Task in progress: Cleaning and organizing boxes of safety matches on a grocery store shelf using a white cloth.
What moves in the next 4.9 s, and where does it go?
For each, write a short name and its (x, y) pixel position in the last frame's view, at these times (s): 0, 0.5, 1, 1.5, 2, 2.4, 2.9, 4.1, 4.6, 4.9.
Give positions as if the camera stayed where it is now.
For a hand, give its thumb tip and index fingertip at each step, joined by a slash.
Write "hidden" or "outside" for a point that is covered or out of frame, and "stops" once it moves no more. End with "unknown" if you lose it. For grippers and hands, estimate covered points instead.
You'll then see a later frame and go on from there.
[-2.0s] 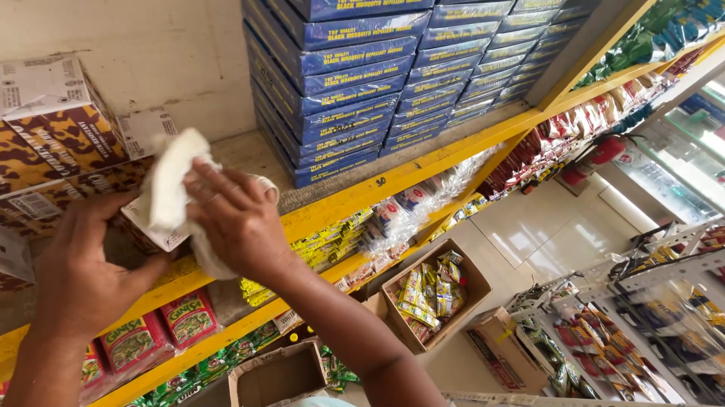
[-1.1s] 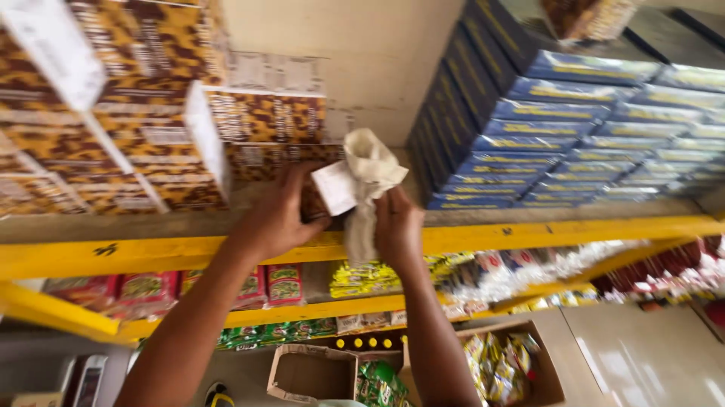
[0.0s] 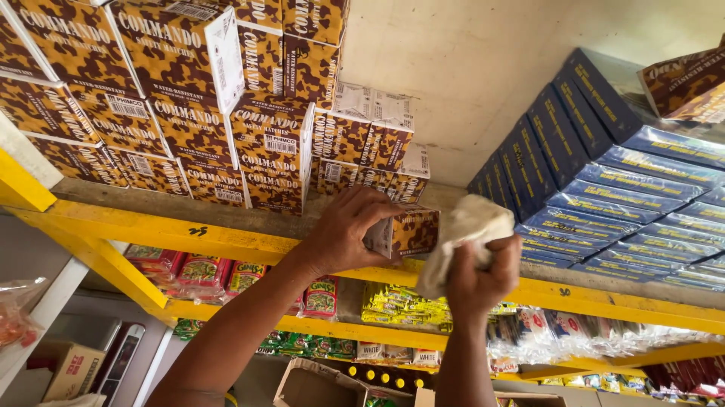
white cloth: (467, 235) (444, 223) (477, 226) (444, 217) (491, 215) (437, 211) (465, 218) (443, 238) (429, 234) (429, 234)
brown camouflage Commando safety match box: (406, 233) (403, 211) (408, 215) (398, 218) (406, 212) (404, 216) (403, 218) (391, 197) (410, 204) (408, 205)
left hand: (396, 253)/(401, 209) (400, 233)/(401, 173) (378, 239)/(397, 174) (385, 243)/(399, 184) (391, 239)/(386, 175) (387, 241)/(397, 196) (392, 244)/(394, 197) (375, 225)/(393, 176) (368, 228)/(376, 170) (354, 210)/(374, 171)
right hand: (459, 227)/(470, 243) (446, 215)/(451, 229) (494, 219)/(490, 221) (451, 214)/(446, 199) (507, 207)/(530, 192) (438, 206)/(440, 190) (488, 224)/(479, 197) (448, 244)/(463, 206) (507, 261)/(511, 234) (412, 225)/(417, 179)

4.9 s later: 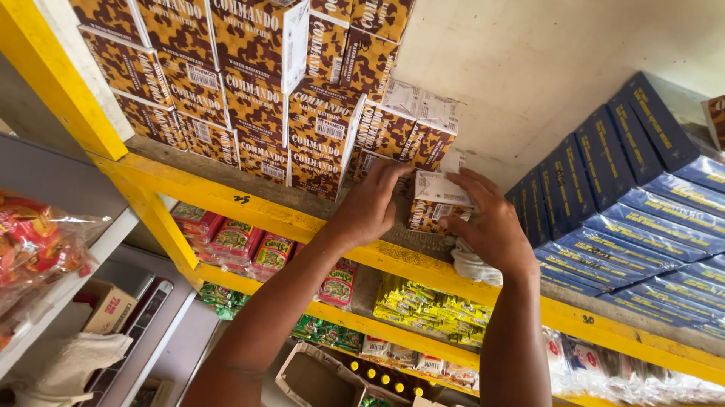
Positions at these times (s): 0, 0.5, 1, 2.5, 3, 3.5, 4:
brown camouflage Commando safety match box: (439, 201) (476, 222) (642, 354) (306, 195) (298, 211) (308, 195) (293, 184)
left hand: (386, 200)/(411, 164) (382, 198)/(408, 171) (396, 206)/(408, 199) (280, 238)/(259, 161) (247, 186)/(272, 140) (247, 213)/(252, 180) (286, 236)/(236, 150)
right hand: (441, 220)/(452, 177) (479, 253)/(525, 218) (625, 388)/(662, 389) (309, 247)/(364, 174) (335, 235)/(341, 196) (340, 224)/(353, 186) (317, 227)/(339, 180)

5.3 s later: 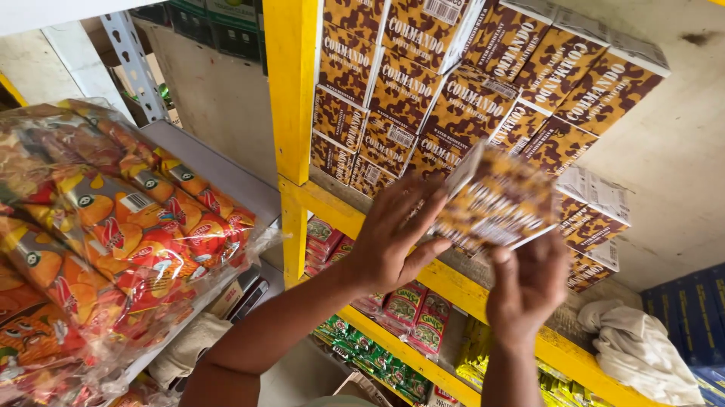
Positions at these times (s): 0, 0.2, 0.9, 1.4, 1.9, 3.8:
brown camouflage Commando safety match box: (498, 201) (555, 103) (494, 37) (502, 69) stops
left hand: (447, 241)/(439, 193) (431, 178)/(413, 121) (453, 141)/(450, 75) (467, 197)/(476, 162) (590, 252)/(625, 239) (433, 320)/(442, 277)
right hand: (501, 250)/(537, 217) (544, 161)/(596, 138) (497, 85)/(516, 79) (514, 254)/(540, 241) (587, 320)/(615, 317) unknown

